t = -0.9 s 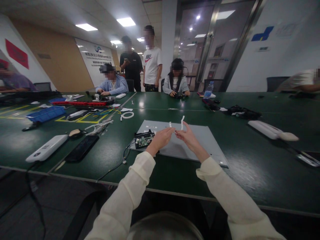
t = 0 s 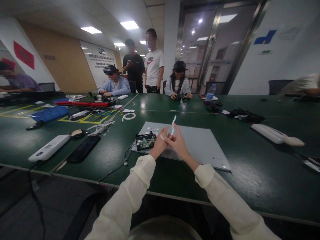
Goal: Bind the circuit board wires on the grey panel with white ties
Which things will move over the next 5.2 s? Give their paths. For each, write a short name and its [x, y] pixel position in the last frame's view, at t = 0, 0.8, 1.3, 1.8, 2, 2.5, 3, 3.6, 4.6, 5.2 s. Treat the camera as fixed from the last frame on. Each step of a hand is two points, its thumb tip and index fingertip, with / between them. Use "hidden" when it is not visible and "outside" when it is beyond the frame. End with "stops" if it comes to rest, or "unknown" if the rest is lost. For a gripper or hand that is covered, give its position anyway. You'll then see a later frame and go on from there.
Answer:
grey metal panel: [188, 145] [188, 145] [188, 145] [188, 145] [188, 145] [188, 145] [178, 143] [175, 143] [171, 144] [168, 145]
circuit board in black frame with wires: [146, 141] [146, 141] [146, 141] [148, 141] [149, 141] [148, 142] [148, 142] [146, 143] [168, 142] [170, 142]
white tie strip: [163, 137] [168, 143] [162, 140] [139, 137] [141, 138] [140, 137] [136, 147] [136, 150] [158, 145] [162, 148]
white tie strip: [174, 124] [167, 134] [164, 133] [139, 131] [142, 132] [139, 131] [140, 142] [136, 143] [159, 140] [163, 142]
white tie strip: hidden hidden hidden hidden hidden [181, 130] [198, 137] [196, 137] [193, 136] [192, 137]
left hand: [170, 135]/[170, 128] [173, 138]/[174, 130] [172, 136]/[172, 123] [144, 129]/[145, 127] [147, 130]/[148, 129] [144, 129]/[143, 125] [146, 144]/[144, 136] [141, 150]/[142, 142] [165, 147]/[165, 139] [169, 147]/[168, 139]
right hand: [166, 137]/[175, 124] [169, 134]/[170, 135] [171, 132]/[169, 136] [158, 141]/[158, 140] [158, 141]/[158, 141] [185, 127]/[183, 130] [204, 136]/[204, 136] [202, 136]/[202, 136] [200, 135]/[199, 136] [199, 135]/[198, 136]

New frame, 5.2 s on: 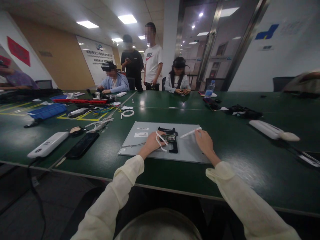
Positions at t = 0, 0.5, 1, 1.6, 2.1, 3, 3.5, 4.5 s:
white tie strip: [160, 144] [155, 138] [150, 135] [151, 142] [153, 143] [144, 138] [141, 139] [155, 141]
white tie strip: [162, 138] [156, 131] [153, 130] [153, 135] [155, 137] [147, 133] [144, 133] [160, 136]
white tie strip: [190, 133] [187, 127] [167, 126] [177, 122] [173, 123] [174, 127] stops
left hand: [167, 143]/[166, 135] [164, 131]/[163, 127] [159, 126]/[162, 124] [160, 138]/[163, 131] [161, 141]/[163, 133] [155, 136]/[155, 128] [151, 134]/[152, 132] [165, 137]/[167, 133]
right hand: [197, 131]/[196, 132] [192, 126]/[188, 124] [172, 135]/[168, 132] [177, 131]/[175, 128] [170, 135]/[171, 127] [171, 139]/[172, 130] stops

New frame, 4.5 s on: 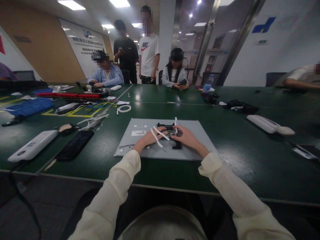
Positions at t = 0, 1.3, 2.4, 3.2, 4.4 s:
white tie strip: [156, 138] [162, 126] [166, 136] [166, 133] [167, 133]
white tie strip: [161, 133] [163, 120] [170, 131] stops
white tie strip: [176, 124] [173, 126] [174, 126] [175, 129] [177, 132]
left hand: [167, 133]/[168, 130] [168, 122]/[170, 118] [175, 128]/[176, 124] [171, 130]/[172, 120] [172, 129]/[173, 125]
right hand: [172, 137]/[173, 127] [175, 128]/[174, 127] [175, 125]/[175, 129] [175, 127]/[175, 129] [177, 129]/[178, 133]

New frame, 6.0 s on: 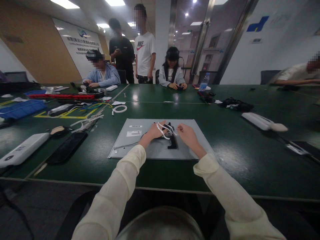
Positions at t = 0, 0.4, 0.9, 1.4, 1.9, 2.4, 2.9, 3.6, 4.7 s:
white tie strip: [162, 133] [161, 131] [161, 131] [152, 126] [156, 130] [156, 131] [156, 131] [155, 133] [166, 146]
left hand: [168, 130]/[167, 125] [168, 125]/[167, 114] [165, 122]/[165, 109] [167, 120]/[168, 125] [168, 126]/[165, 133] [170, 128]/[168, 135] [168, 127]/[166, 135] [170, 130]/[165, 139] [171, 140]/[166, 145]
right hand: [178, 129]/[177, 130] [173, 125]/[169, 127] [171, 128]/[172, 131] [172, 127]/[173, 130] [172, 126]/[174, 132] [171, 126]/[169, 127] [171, 128]/[172, 131] [174, 129]/[177, 135] [175, 138]/[178, 141]

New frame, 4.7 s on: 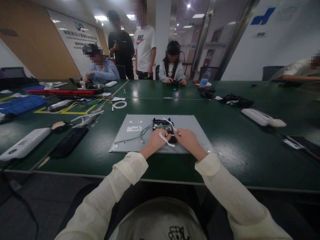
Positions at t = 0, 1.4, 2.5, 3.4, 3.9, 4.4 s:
white tie strip: [166, 141] [162, 142] [159, 126] [152, 119] [146, 127] [147, 129]
left hand: [170, 135]/[166, 140] [163, 136]/[161, 139] [154, 120]/[152, 129] [140, 119]/[142, 123] [143, 122]/[144, 121] [145, 123]/[148, 123]
right hand: [175, 132]/[178, 135] [183, 132]/[183, 130] [168, 136]/[165, 133] [157, 124]/[153, 123] [149, 133]/[145, 132] [149, 136]/[147, 135]

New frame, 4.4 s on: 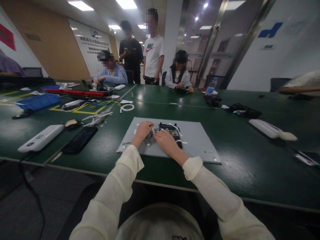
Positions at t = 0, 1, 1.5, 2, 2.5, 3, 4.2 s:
grey metal panel: [167, 139] [167, 139] [167, 139] [167, 139] [168, 139] [189, 134] [246, 144]
circuit board in black frame with wires: [170, 132] [170, 132] [170, 132] [170, 132] [169, 133] [185, 127] [246, 138]
left hand: [153, 126]/[155, 126] [152, 127]/[153, 124] [147, 125]/[149, 122] [145, 124]/[145, 121] [145, 125]/[145, 123] [142, 122]/[143, 123] [144, 124]/[145, 125]
right hand: [156, 139]/[154, 138] [155, 142]/[156, 144] [154, 148]/[152, 147] [151, 157]/[144, 147] [151, 156]/[143, 151] [164, 137]/[159, 133] [212, 126]/[212, 123]

